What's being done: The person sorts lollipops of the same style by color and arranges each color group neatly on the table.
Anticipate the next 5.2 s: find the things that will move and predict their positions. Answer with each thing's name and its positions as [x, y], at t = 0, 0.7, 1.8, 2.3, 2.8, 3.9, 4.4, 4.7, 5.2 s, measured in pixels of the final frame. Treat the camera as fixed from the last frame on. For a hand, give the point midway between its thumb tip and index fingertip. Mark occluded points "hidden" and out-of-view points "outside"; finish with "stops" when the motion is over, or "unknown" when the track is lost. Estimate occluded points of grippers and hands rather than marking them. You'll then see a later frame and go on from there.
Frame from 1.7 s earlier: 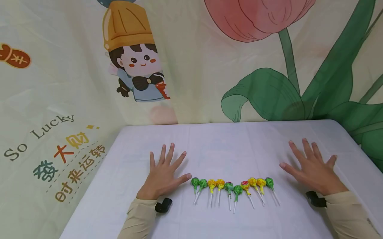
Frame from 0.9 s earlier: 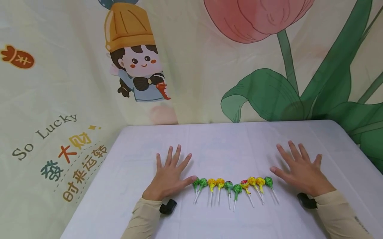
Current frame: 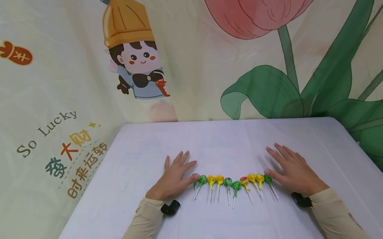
green lollipop: [269, 181] [269, 181] [269, 181] [269, 179] [268, 179] [266, 170] [265, 163] [265, 159] [262, 154]
left hand: [188, 167] [187, 172] [191, 173] [189, 174] stops
right hand: [254, 158] [253, 166] [255, 175] [256, 177] [255, 177] [254, 167] [253, 161] [253, 157] [251, 151]

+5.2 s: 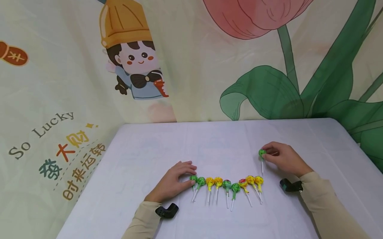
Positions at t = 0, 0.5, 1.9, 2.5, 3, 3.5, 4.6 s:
green lollipop: [262, 155] [258, 150] [246, 145] [241, 143] [239, 141] [236, 141] [232, 142]
right hand: [250, 152] [245, 147] [234, 142] [230, 140] [228, 138] [225, 138] [221, 140]

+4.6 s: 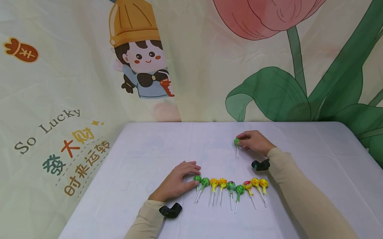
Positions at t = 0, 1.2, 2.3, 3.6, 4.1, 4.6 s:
right hand: [226, 141] [224, 141] [225, 140] [236, 144] [237, 155] [231, 168]

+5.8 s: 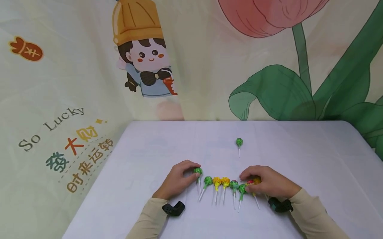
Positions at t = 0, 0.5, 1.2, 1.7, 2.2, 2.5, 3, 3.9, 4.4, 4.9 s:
green lollipop: [198, 173] [198, 173] [196, 170] [188, 178] [191, 175] [194, 172] [203, 167] [211, 162] [213, 160] [219, 160]
left hand: [190, 169] [190, 168] [187, 166] [180, 171] [182, 169] [185, 166] [193, 162] [200, 157] [203, 156] [209, 156]
right hand: [231, 183] [232, 185] [232, 188] [226, 208] stops

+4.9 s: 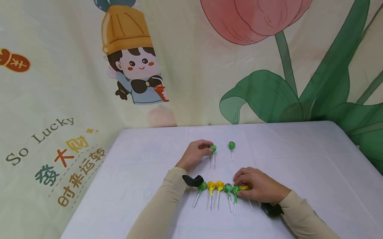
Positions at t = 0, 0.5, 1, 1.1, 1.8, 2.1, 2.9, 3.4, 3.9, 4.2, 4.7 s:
green lollipop: [213, 150] [216, 148] [218, 147] [219, 147] [222, 146] [223, 146] stops
left hand: [203, 147] [207, 145] [209, 144] [209, 144] [212, 143] [213, 143] [215, 142] stops

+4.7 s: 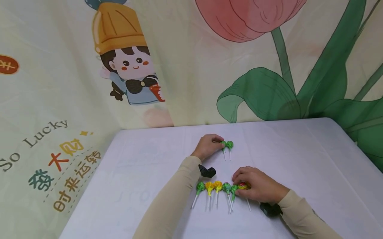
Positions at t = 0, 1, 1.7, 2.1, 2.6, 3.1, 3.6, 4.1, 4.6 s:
green lollipop: [234, 190] [234, 190] [235, 189] [236, 188] [235, 187] [236, 185] [236, 182] [237, 180] [237, 179]
left hand: [214, 142] [211, 145] [206, 151] [200, 154] [195, 162] [193, 167] [190, 175] [189, 179] [191, 181]
right hand: [223, 189] [222, 189] [222, 187] [223, 186] [224, 185] [224, 183] [225, 181] [225, 179] [225, 177]

